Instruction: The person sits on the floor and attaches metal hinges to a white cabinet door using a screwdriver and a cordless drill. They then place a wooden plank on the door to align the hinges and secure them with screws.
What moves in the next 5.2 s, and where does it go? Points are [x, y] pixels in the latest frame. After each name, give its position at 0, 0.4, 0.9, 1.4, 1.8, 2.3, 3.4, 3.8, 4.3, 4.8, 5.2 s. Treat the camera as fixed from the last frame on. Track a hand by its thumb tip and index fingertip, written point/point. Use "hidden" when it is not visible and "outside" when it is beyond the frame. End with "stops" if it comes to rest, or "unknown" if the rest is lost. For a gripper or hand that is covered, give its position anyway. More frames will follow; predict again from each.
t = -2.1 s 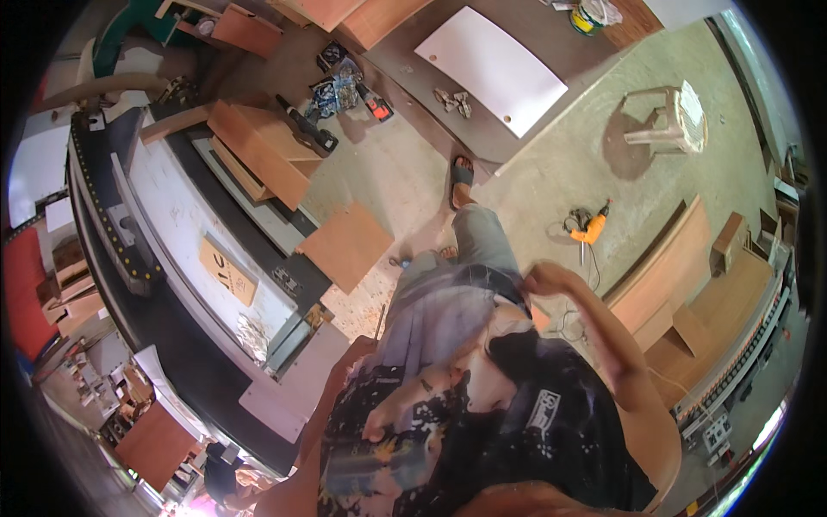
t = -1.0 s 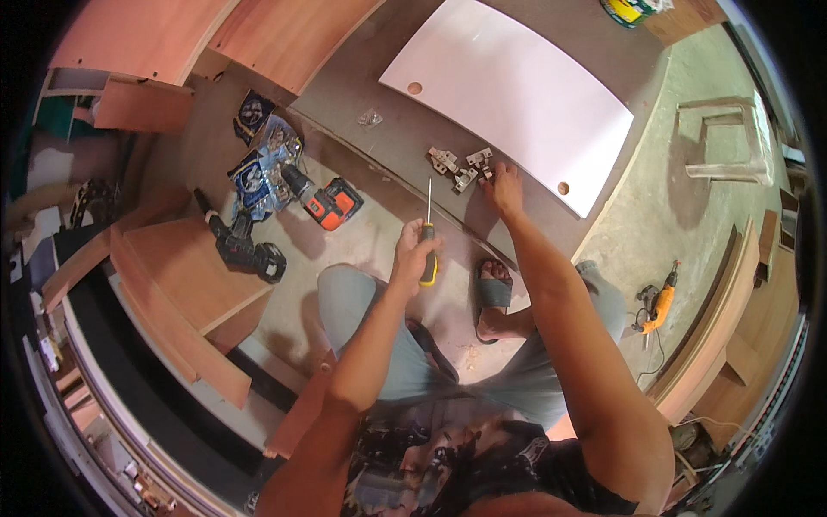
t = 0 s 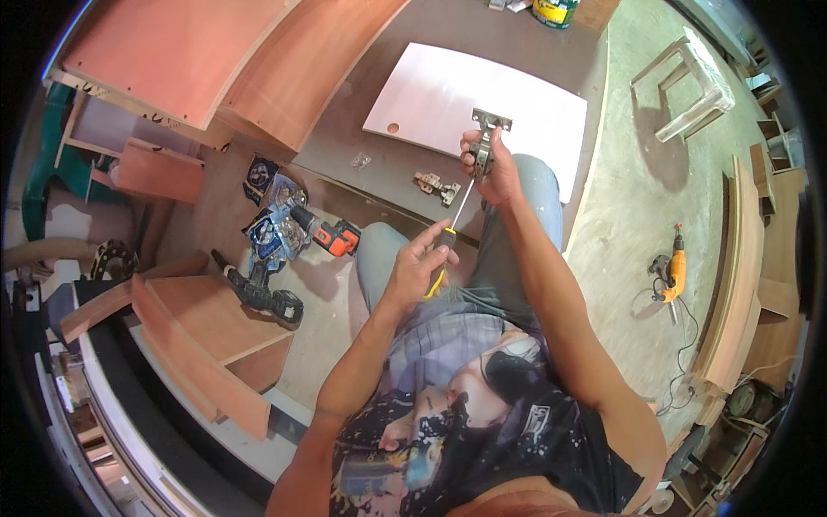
yellow and black screwdriver: [447, 237] [445, 228] [435, 223] [440, 207] [445, 202] [430, 198] [423, 189] [419, 210] [423, 215] [422, 209] [430, 223]
metal cabinet hinge: [486, 141] [475, 141] [463, 144] [469, 141] [470, 137] [464, 146] [459, 158] [456, 159] [456, 151] [454, 159] [455, 166]
left hand: [446, 249]/[448, 223] [442, 235]/[445, 214] [436, 220]/[439, 206] [440, 214]/[441, 193] [444, 209]/[443, 182] [432, 210]/[441, 193] [424, 191]/[419, 189] [428, 203]/[430, 210] [425, 207]/[432, 206] [411, 224]/[416, 207] [428, 228]/[435, 212]
right hand: [499, 129]/[467, 134] [490, 123]/[457, 141] [468, 132]/[452, 152] [477, 126]/[460, 149] [481, 123]/[461, 142] [470, 128]/[453, 148] [455, 145]/[452, 160] [449, 150]/[447, 166] [449, 143]/[445, 160] [448, 150]/[444, 169] [445, 156]/[444, 175]

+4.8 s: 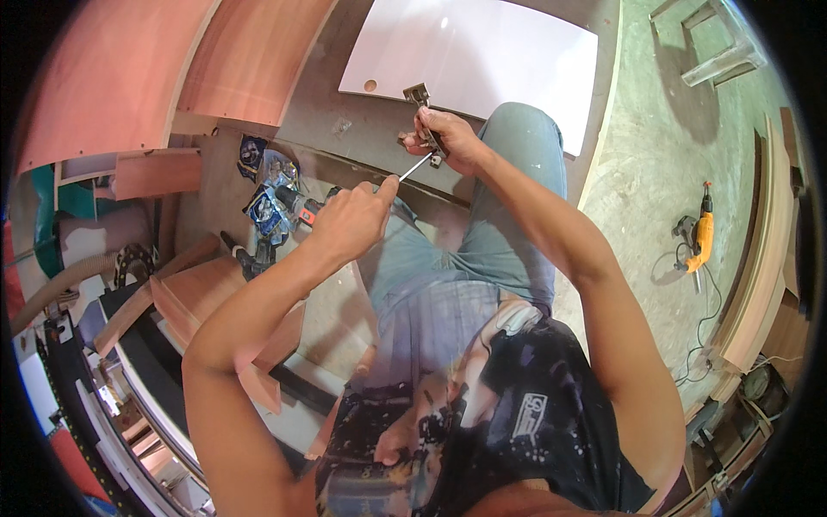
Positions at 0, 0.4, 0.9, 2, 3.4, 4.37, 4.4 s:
yellow and black screwdriver: [394, 184] [404, 198] [369, 140] [397, 198] [369, 229] [367, 173] [372, 169]
metal cabinet hinge: [425, 121] [427, 129] [452, 99] [457, 105] [369, 142] stops
metal cabinet hinge: [416, 146] [416, 146] [416, 146] [416, 146] [424, 149] [379, 155] [393, 152]
left hand: [382, 203]/[387, 182] [401, 206]/[411, 184] [372, 142]/[373, 120] [407, 201]/[408, 189] [372, 227]/[374, 215] [387, 169]/[378, 162] [394, 168]/[385, 161]
right hand: [421, 109]/[419, 131] [419, 116]/[420, 138] [461, 82]/[442, 93] [482, 87]/[444, 95] [414, 129]/[421, 116] [397, 129]/[381, 123] [403, 122]/[380, 130]

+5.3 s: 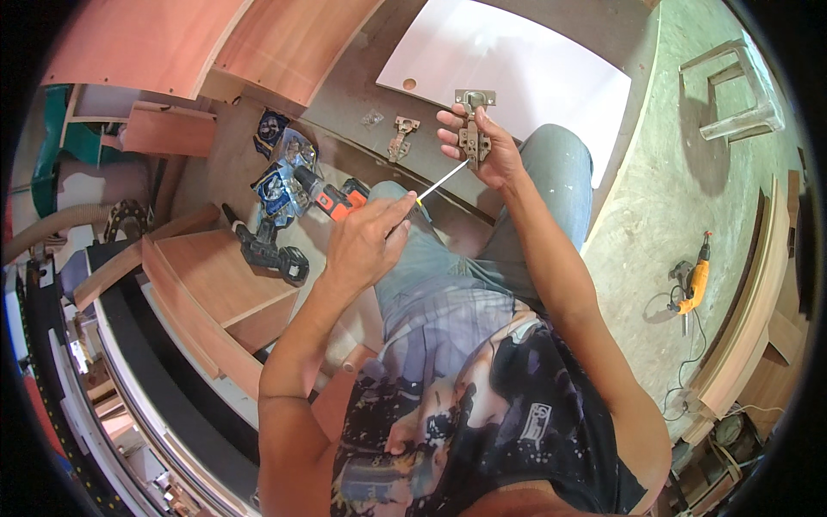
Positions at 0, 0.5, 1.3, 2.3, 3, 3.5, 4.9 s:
yellow and black screwdriver: [419, 200] [424, 188] [425, 194] [393, 182] [415, 198] [415, 185] [409, 151]
left hand: [403, 224]/[411, 197] [403, 214]/[415, 187] [419, 209]/[422, 186] [391, 196]/[387, 164] [415, 211]/[415, 190] [412, 189]/[425, 175] [429, 153]/[432, 154]
right hand: [481, 108]/[455, 109] [469, 114]/[450, 130] [475, 112]/[462, 133] [486, 107]/[465, 119] [503, 107]/[478, 116] [483, 109]/[469, 124] [480, 108]/[467, 130]

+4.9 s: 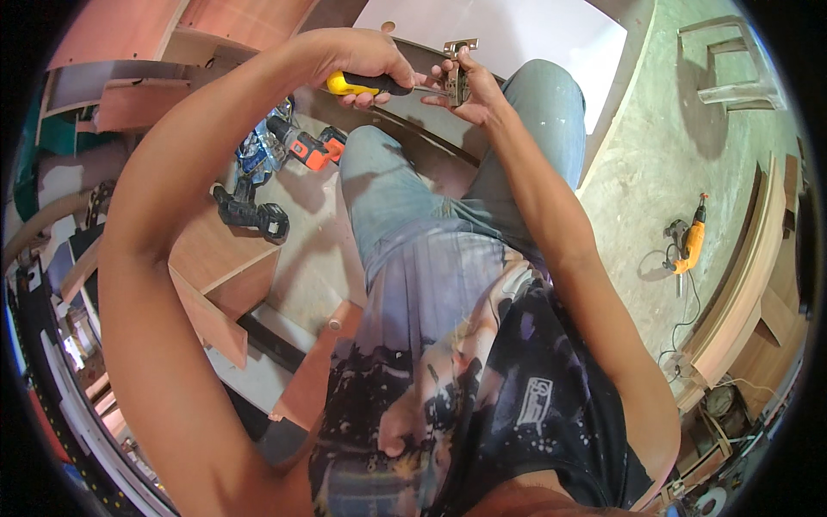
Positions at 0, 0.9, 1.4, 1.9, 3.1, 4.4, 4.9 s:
yellow and black screwdriver: [385, 85] [393, 89] [384, 66] [380, 81] [373, 117] [382, 109] [385, 123]
metal cabinet hinge: [456, 72] [462, 72] [460, 61] [462, 56] [453, 67] [449, 79] [449, 83]
left hand: [407, 85]/[411, 88] [419, 95]/[415, 92] [408, 72]/[401, 77] [400, 75]/[395, 86] [366, 131]/[372, 104] [361, 127]/[381, 103] [376, 140]/[384, 116]
right hand: [464, 46]/[450, 67] [468, 45]/[455, 67] [472, 33]/[455, 56] [475, 30]/[455, 53] [455, 44]/[439, 61] [440, 58]/[433, 81] [439, 65]/[434, 86]

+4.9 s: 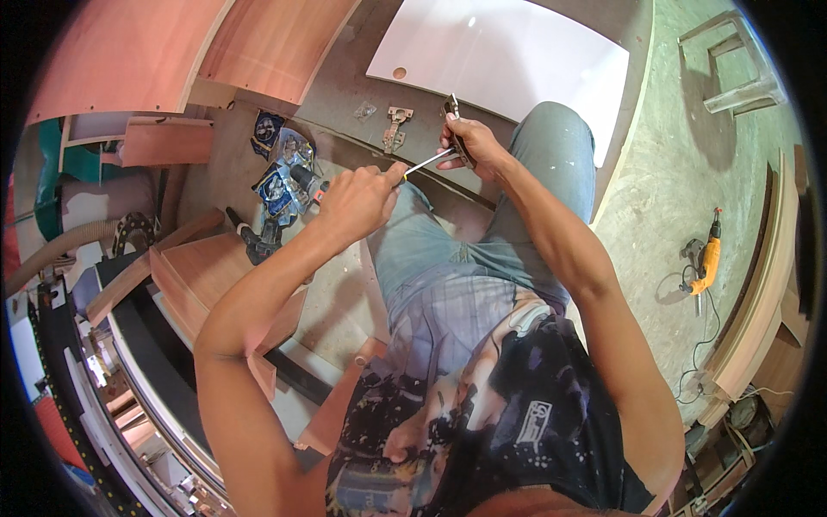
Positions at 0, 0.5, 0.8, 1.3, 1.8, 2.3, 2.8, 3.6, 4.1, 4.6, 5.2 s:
yellow and black screwdriver: [401, 177] [388, 178] [399, 185] [399, 169] [398, 170] [388, 180] [396, 155] [403, 179] [414, 181] [417, 179] [415, 170]
metal cabinet hinge: [459, 132] [458, 118] [456, 132] [456, 134] [454, 134] [450, 131] [453, 124] [461, 115] stops
left hand: [393, 193]/[399, 170] [376, 174]/[395, 163] [391, 199]/[397, 169] [375, 192]/[401, 159] [377, 194]/[392, 167] [381, 195]/[400, 155] [375, 181]/[391, 151] [396, 181]/[408, 170] [414, 185]/[418, 176] [417, 181]/[421, 174] [405, 184]/[408, 173]
right hand: [448, 115]/[445, 135] [457, 99]/[446, 121] [451, 112]/[444, 137] [451, 114]/[443, 135] [448, 114]/[440, 136] [447, 111]/[437, 132] [453, 101]/[442, 122] [462, 93]/[448, 114] stops

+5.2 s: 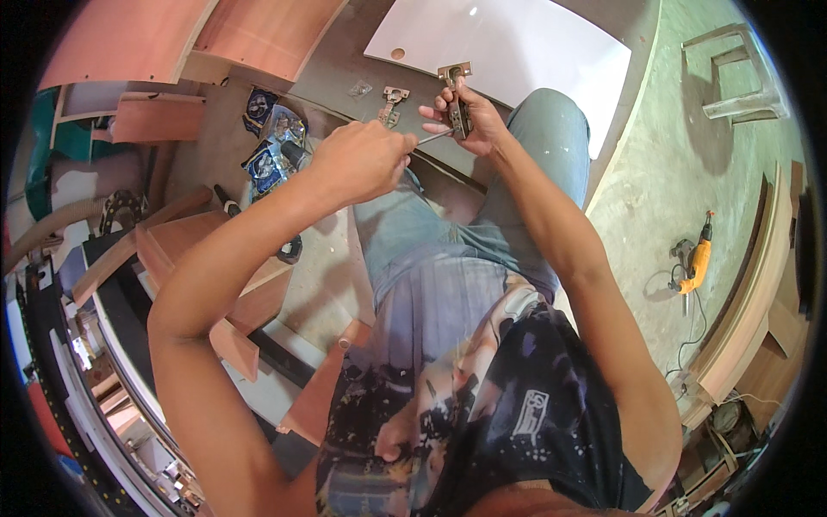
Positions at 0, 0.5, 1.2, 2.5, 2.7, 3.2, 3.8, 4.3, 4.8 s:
yellow and black screwdriver: [408, 146] [410, 146] [407, 129] [414, 114] [412, 115] [404, 136] [396, 164] [398, 161] [392, 138]
metal cabinet hinge: [457, 101] [459, 102] [459, 90] [471, 116] [472, 113] [474, 104] [465, 90] [463, 94] [452, 98]
left hand: [397, 159]/[401, 149] [389, 166]/[402, 147] [392, 145]/[401, 124] [440, 121]/[423, 104] [436, 125]/[419, 106] [414, 141]/[410, 133] [391, 186]/[394, 154] [384, 181]/[394, 147] [359, 169]/[387, 143]
right hand: [461, 76]/[449, 98] [461, 79]/[450, 100] [464, 66]/[451, 86] [494, 102]/[472, 102] [491, 99]/[471, 102] [481, 83]/[471, 93] [477, 66]/[453, 79] [468, 69]/[453, 86] [454, 73]/[441, 91]

